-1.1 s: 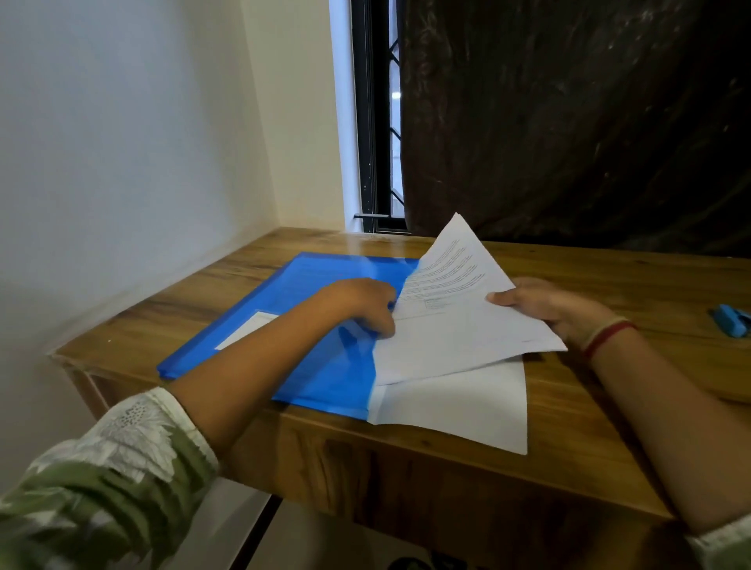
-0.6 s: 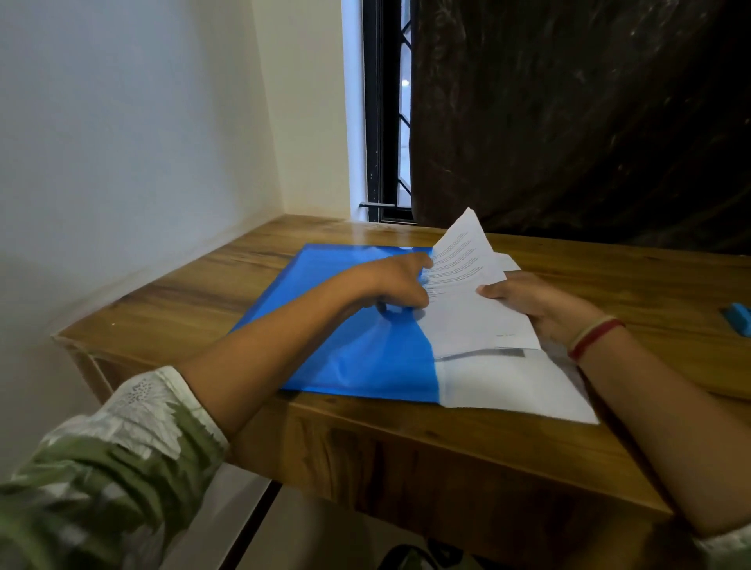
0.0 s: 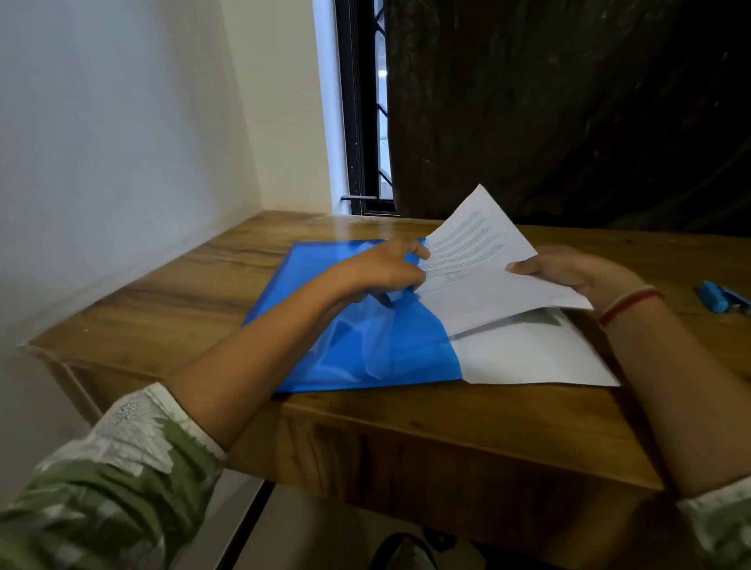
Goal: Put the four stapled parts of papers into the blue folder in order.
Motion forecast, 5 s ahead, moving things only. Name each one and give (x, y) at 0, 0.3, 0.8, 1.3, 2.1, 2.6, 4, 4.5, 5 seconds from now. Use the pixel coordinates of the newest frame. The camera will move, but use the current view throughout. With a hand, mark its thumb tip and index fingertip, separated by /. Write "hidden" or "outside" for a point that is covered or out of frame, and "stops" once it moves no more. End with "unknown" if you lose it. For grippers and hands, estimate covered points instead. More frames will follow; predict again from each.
blue plastic folder with white flap: (370, 320) (373, 322) (393, 322) (403, 317) (421, 315) (428, 316) stops
stapled printed papers: (481, 270) (462, 280) (474, 298) hidden hidden hidden hidden hidden hidden
left hand: (415, 280)/(430, 255) (431, 270)/(436, 239) (443, 274)/(430, 261) (358, 288)/(341, 267) (370, 287)/(350, 266) (382, 289)/(394, 273) stops
right hand: (505, 268)/(511, 274) (452, 275)/(458, 273) (466, 288)/(473, 279) (479, 292)/(477, 283) (505, 273)/(505, 276) (590, 258)/(596, 288) unknown

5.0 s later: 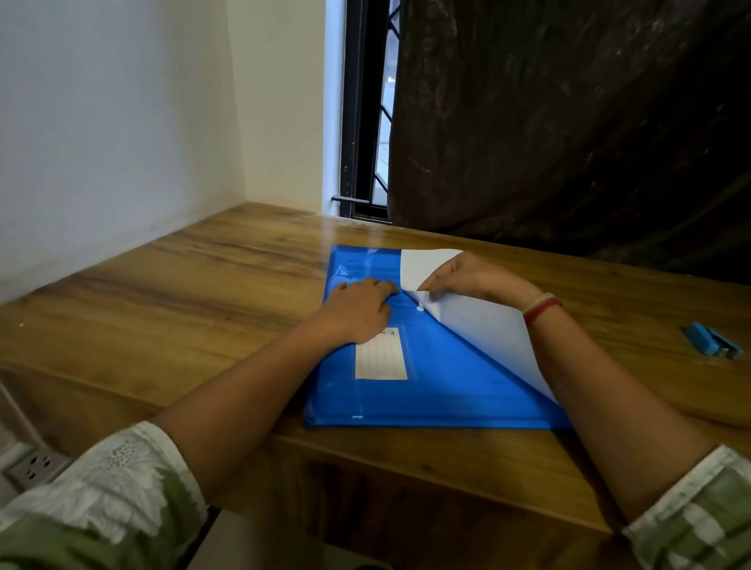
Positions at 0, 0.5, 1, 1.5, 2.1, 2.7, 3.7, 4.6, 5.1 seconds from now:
blue plastic folder with white flap: (428, 337) (428, 336) (424, 336) (424, 333) (422, 331) (418, 339) (416, 338) (364, 319) (268, 282)
left hand: (384, 300)/(396, 285) (385, 301)/(397, 286) (384, 301)/(395, 286) (403, 292)/(397, 289) (404, 303)/(412, 291) (420, 335)/(414, 285) (418, 335)/(417, 293) (453, 316)/(423, 288) (344, 279)/(330, 261)
right hand: (425, 290)/(424, 282) (414, 296)/(416, 300) (406, 298)/(409, 304) (421, 323)/(408, 304) (412, 404)/(404, 337) (438, 302)/(420, 294) (452, 337)/(452, 305) (500, 308)/(491, 304) (474, 332)/(475, 310)

